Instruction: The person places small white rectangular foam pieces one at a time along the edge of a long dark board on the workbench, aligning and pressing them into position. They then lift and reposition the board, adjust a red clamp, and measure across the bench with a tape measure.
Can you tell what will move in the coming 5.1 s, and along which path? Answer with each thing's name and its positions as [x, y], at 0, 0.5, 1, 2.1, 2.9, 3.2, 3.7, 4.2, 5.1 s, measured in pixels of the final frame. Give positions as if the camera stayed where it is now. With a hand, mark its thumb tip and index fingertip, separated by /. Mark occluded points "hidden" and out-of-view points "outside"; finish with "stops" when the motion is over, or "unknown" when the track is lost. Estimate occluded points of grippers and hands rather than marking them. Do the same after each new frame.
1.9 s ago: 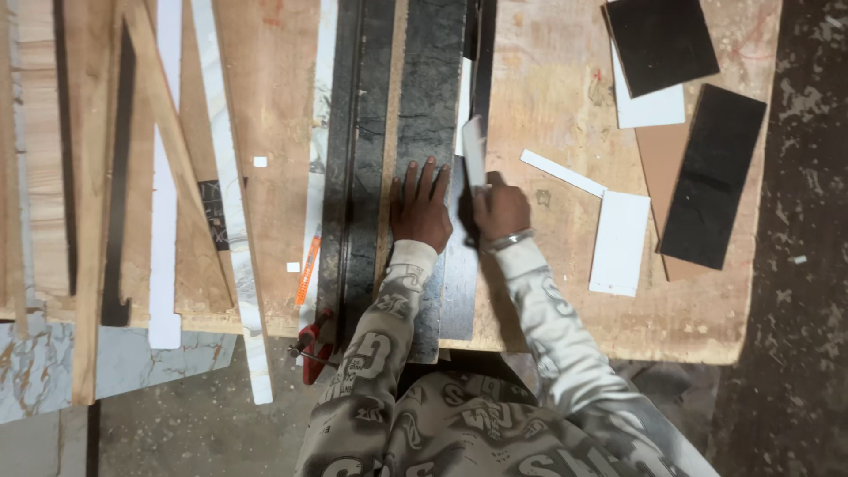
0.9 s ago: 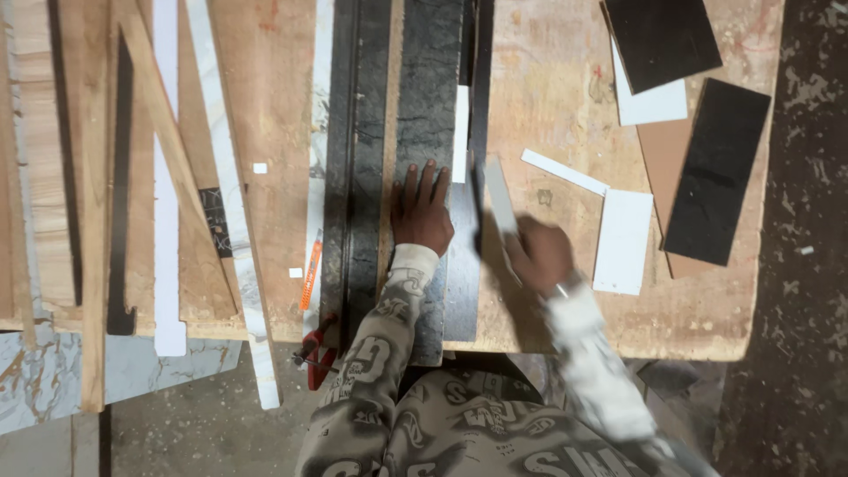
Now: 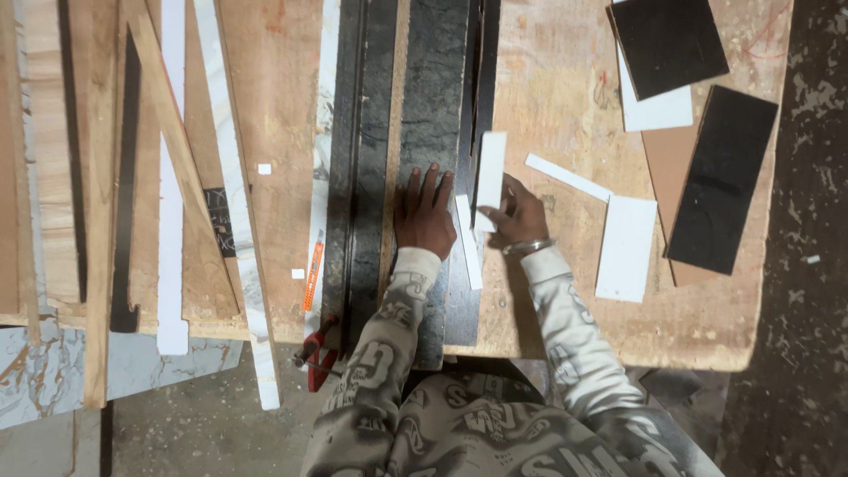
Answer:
white foam strip: [490, 180] [466, 173] [465, 166] [461, 186] [468, 188] [464, 171] [466, 170] [468, 136] [473, 97]
right hand: [486, 204]/[494, 179] [466, 204]/[478, 176] [462, 218]/[470, 168] [516, 265]/[544, 237] [468, 237]/[468, 210] [467, 221]/[464, 196] [471, 220]/[472, 198] [474, 183]/[474, 172] [481, 145]/[478, 135]

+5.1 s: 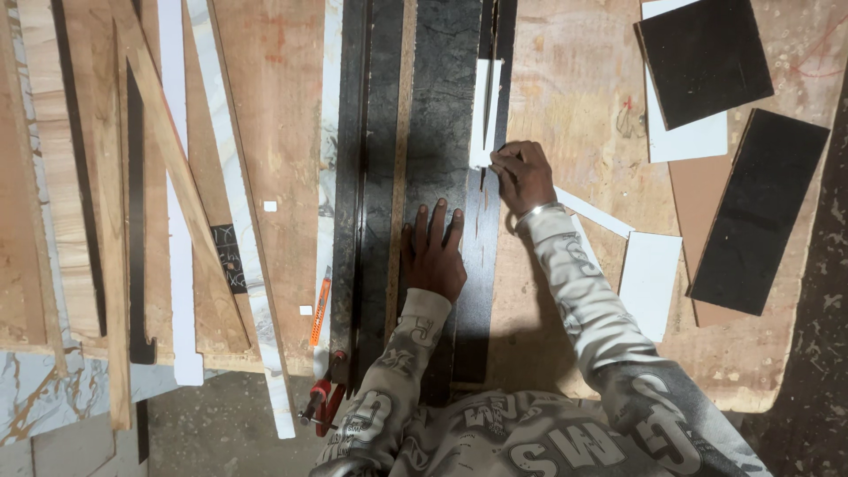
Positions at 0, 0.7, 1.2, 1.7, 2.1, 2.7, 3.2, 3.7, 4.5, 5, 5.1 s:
white foam strip: [485, 114] [479, 135] [476, 147] [474, 160] [479, 194] [574, 219] [562, 178] hidden hidden hidden hidden
white rectangular foam piece: [649, 284] [649, 284] [649, 284] [649, 284] [649, 284] [649, 284] [649, 284] [649, 284] [631, 280] [528, 259] [510, 252]
left hand: [449, 249]/[458, 213] [455, 251]/[460, 211] [452, 241]/[455, 201] [452, 233]/[456, 197] [450, 234]/[455, 197] [446, 239]/[448, 200] [435, 230]/[444, 194] [443, 229]/[444, 195] stops
right hand: [493, 165]/[490, 156] [549, 111]/[551, 112] [471, 197]/[491, 203] [468, 194]/[499, 185] [489, 236]/[504, 233] [564, 256]/[588, 244] [568, 211]/[597, 187] [584, 143]/[593, 140] [593, 280]/[659, 257] [547, 224]/[554, 219] [525, 222]/[533, 215]

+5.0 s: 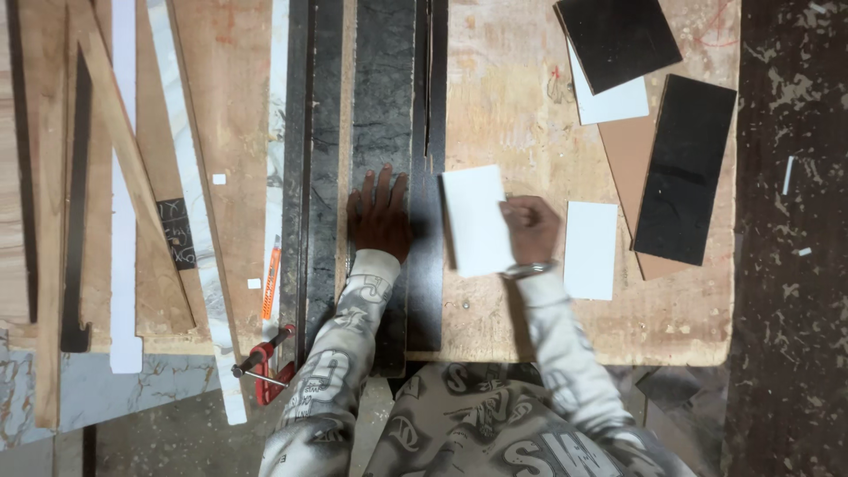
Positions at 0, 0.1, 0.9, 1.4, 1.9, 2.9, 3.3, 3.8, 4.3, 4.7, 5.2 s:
white rectangular foam piece: [477, 220] [459, 212] [434, 178] [435, 151] [429, 61] [475, 189] [480, 183] [460, 194] [428, 184] [427, 170] [425, 156]
left hand: [399, 217]/[401, 176] [401, 216]/[401, 177] [410, 218]/[412, 185] [408, 226]/[413, 189] [407, 231]/[414, 198] [411, 224]/[414, 186] [412, 220]/[414, 183] [413, 220]/[416, 184] [410, 223]/[411, 186] [408, 228]/[410, 193] [407, 229]/[411, 194]
right hand: [501, 201]/[507, 196] [480, 200]/[486, 192] [454, 238]/[452, 207] [457, 220]/[454, 189] [451, 136]/[444, 108] [472, 231]/[506, 204] [468, 223]/[510, 195] [478, 209]/[488, 204] [445, 225]/[454, 189] [446, 235]/[456, 196] [446, 228]/[449, 185]

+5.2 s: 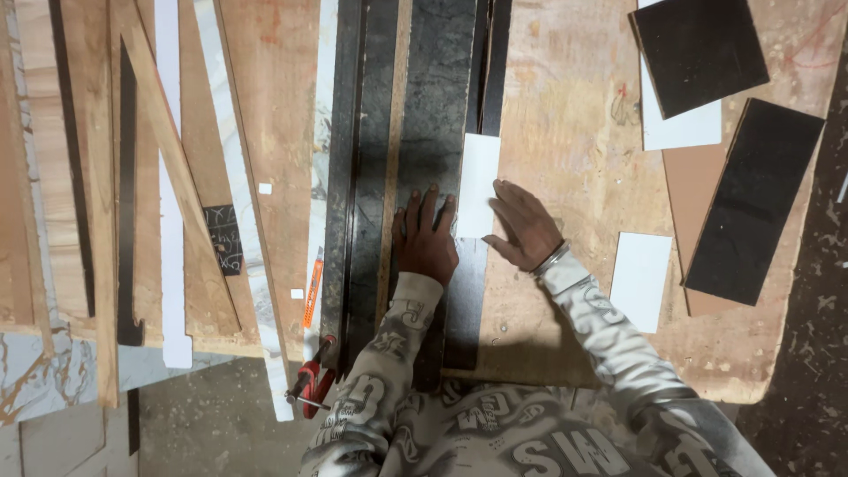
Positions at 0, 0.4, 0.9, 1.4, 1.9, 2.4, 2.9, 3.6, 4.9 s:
white rectangular foam piece: [477, 186] [477, 189] [477, 188] [478, 167] [491, 91] [527, 116] [493, 223] [486, 192] [471, 218]
right hand: [484, 239]/[490, 196] [482, 242]/[484, 200] [483, 242]/[486, 203] [485, 220]/[487, 182] [492, 142]/[497, 102] [523, 171]/[538, 139] [500, 248]/[509, 236] [488, 196]/[492, 210] [471, 266]/[475, 242]

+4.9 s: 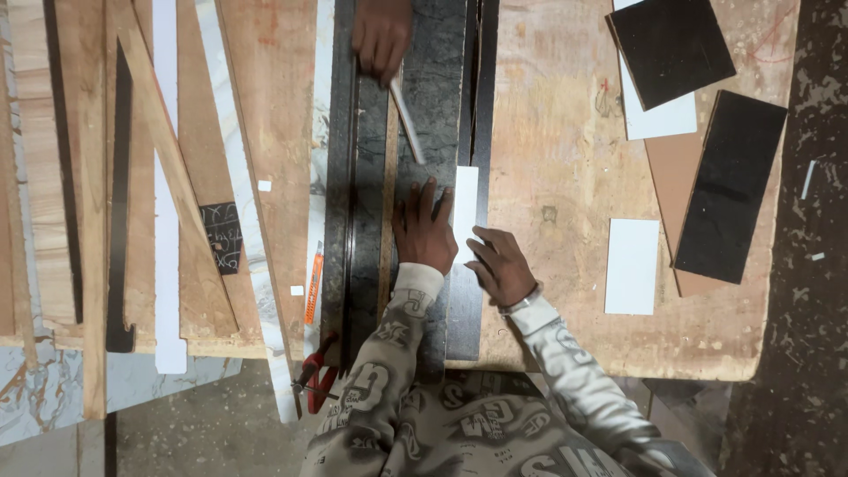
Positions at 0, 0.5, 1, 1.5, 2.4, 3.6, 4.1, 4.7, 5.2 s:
white rectangular foam piece: [465, 215] [467, 172] [467, 164] [471, 122] [476, 112] [495, 218] [519, 240] [505, 248] [514, 253]
narrow white foam strip: hidden hidden hidden hidden hidden [485, 218] [505, 237] [489, 244] [499, 245]
left hand: [444, 225]/[447, 191] [441, 228]/[447, 194] [441, 233]/[446, 199] [442, 231]/[447, 203] [444, 235]/[449, 204] [443, 218]/[447, 184] [439, 205]/[445, 185] [499, 269]/[494, 271] [491, 291]/[495, 290]
right hand: [467, 263]/[471, 238] [473, 224]/[475, 206] [476, 216]/[472, 200] [480, 176]/[481, 169] [515, 100]/[513, 106] [489, 258]/[505, 255] [514, 275]/[506, 281] [499, 288]/[497, 283] [502, 288]/[498, 283]

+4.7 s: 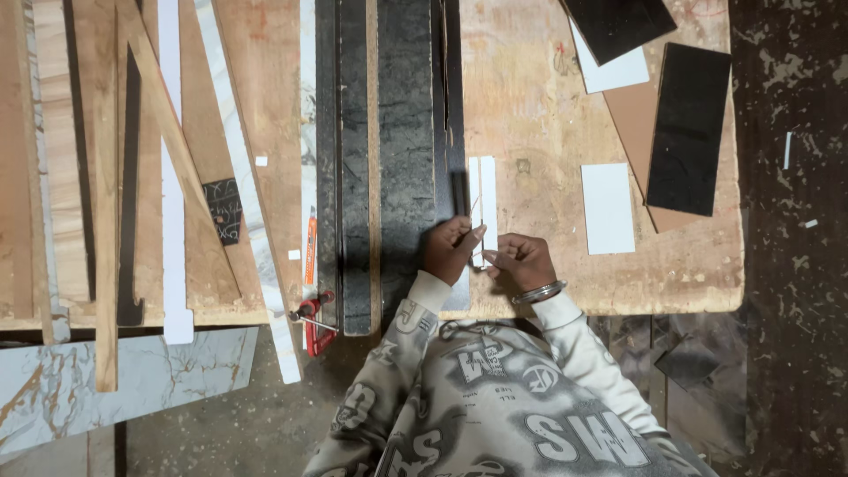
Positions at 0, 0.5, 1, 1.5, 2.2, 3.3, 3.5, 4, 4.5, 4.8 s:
white rectangular foam piece: [489, 208] [497, 210] [524, 208] [546, 211] [546, 211] [546, 211] [546, 211] [546, 211] hidden hidden
narrow white foam strip: [474, 209] [484, 209] [406, 184] [459, 200] outside hidden hidden hidden hidden hidden
left hand: [485, 229]/[482, 233] [481, 253]/[485, 253] [431, 229]/[437, 230] [475, 245]/[478, 245] [445, 251]/[438, 244] [439, 261]/[429, 235] [440, 260]/[429, 234] [428, 256]/[420, 234] [421, 256]/[411, 234] [420, 255]/[402, 229]
right hand: [489, 252]/[487, 248] [492, 250]/[488, 247] [518, 248]/[517, 249] [489, 256]/[484, 250] [570, 140]/[556, 133] [526, 293]/[535, 303] [526, 293]/[537, 305] [516, 301]/[537, 304] [533, 329]/[540, 323] [599, 305]/[601, 302]

